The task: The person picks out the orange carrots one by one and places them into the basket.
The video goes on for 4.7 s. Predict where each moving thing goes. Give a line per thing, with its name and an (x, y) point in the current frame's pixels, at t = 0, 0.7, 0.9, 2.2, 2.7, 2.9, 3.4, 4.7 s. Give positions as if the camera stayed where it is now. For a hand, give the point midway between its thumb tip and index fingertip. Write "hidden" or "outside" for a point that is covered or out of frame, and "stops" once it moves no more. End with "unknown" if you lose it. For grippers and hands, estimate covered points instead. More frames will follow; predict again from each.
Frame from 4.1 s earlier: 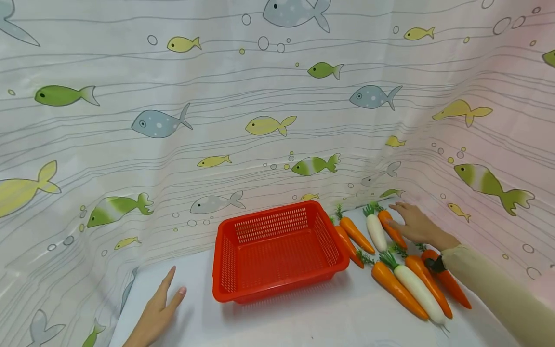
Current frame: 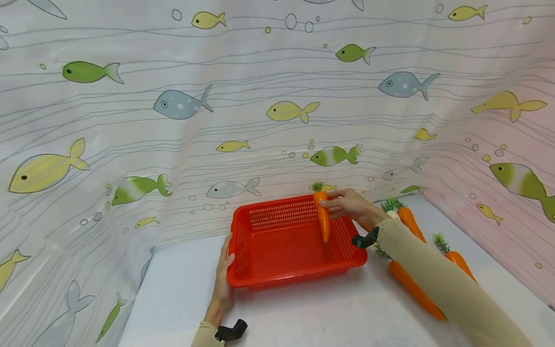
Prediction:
small orange carrot: (323, 216) (283, 230) (278, 236) (257, 247) (255, 252) stops
right hand: (319, 199) (279, 214) (274, 218) (251, 234) (250, 241) stops

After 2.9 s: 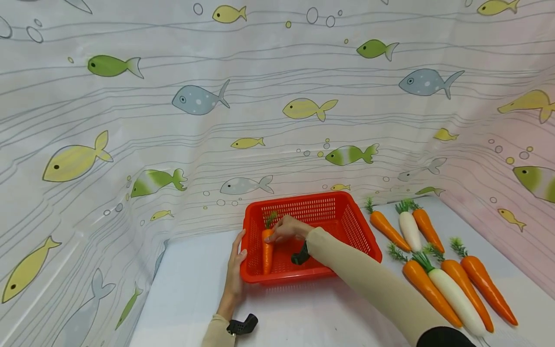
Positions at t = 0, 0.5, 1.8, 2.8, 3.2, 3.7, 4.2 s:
right hand: (263, 240) (263, 237) (263, 238) (301, 209) (338, 194) (374, 211) (372, 219)

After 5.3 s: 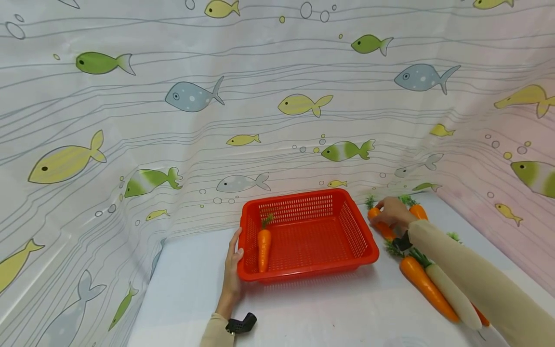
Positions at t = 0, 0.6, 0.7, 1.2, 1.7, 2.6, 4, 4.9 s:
small orange carrot: (382, 226) (382, 227) (381, 227) (380, 224) (381, 218) (370, 206) (320, 227) (291, 239)
right hand: (372, 216) (372, 215) (372, 214) (376, 208) (378, 201) (369, 188) (314, 208) (285, 224)

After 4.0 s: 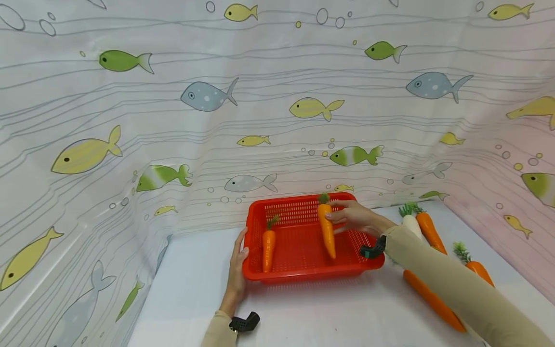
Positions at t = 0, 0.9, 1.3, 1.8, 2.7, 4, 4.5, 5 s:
small orange carrot: (327, 229) (297, 241) (289, 244) (284, 247) stops
right hand: (321, 211) (292, 225) (286, 230) (279, 234) (278, 238) (332, 208) (403, 200) (417, 212)

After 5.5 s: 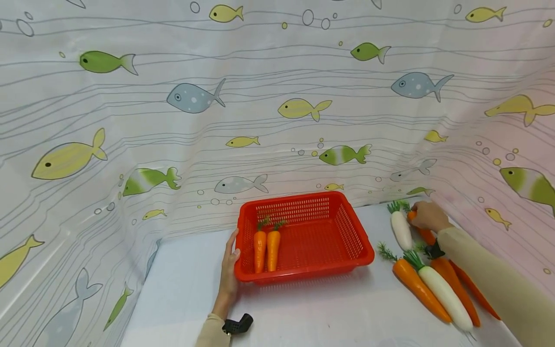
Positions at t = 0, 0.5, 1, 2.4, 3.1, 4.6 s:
small orange carrot: (423, 230) (424, 230) (422, 229) (397, 216) (370, 215) (307, 235)
right hand: (412, 217) (412, 219) (412, 219) (393, 200) (363, 197) (302, 218)

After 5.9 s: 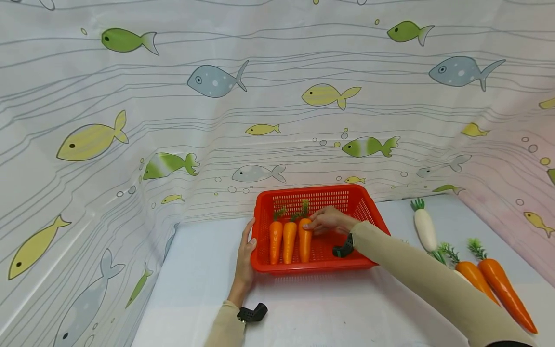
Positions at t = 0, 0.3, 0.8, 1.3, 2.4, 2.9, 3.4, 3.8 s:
right hand: (301, 225) (301, 227) (302, 229) (318, 219) (415, 253) (418, 273) (413, 272) (411, 269)

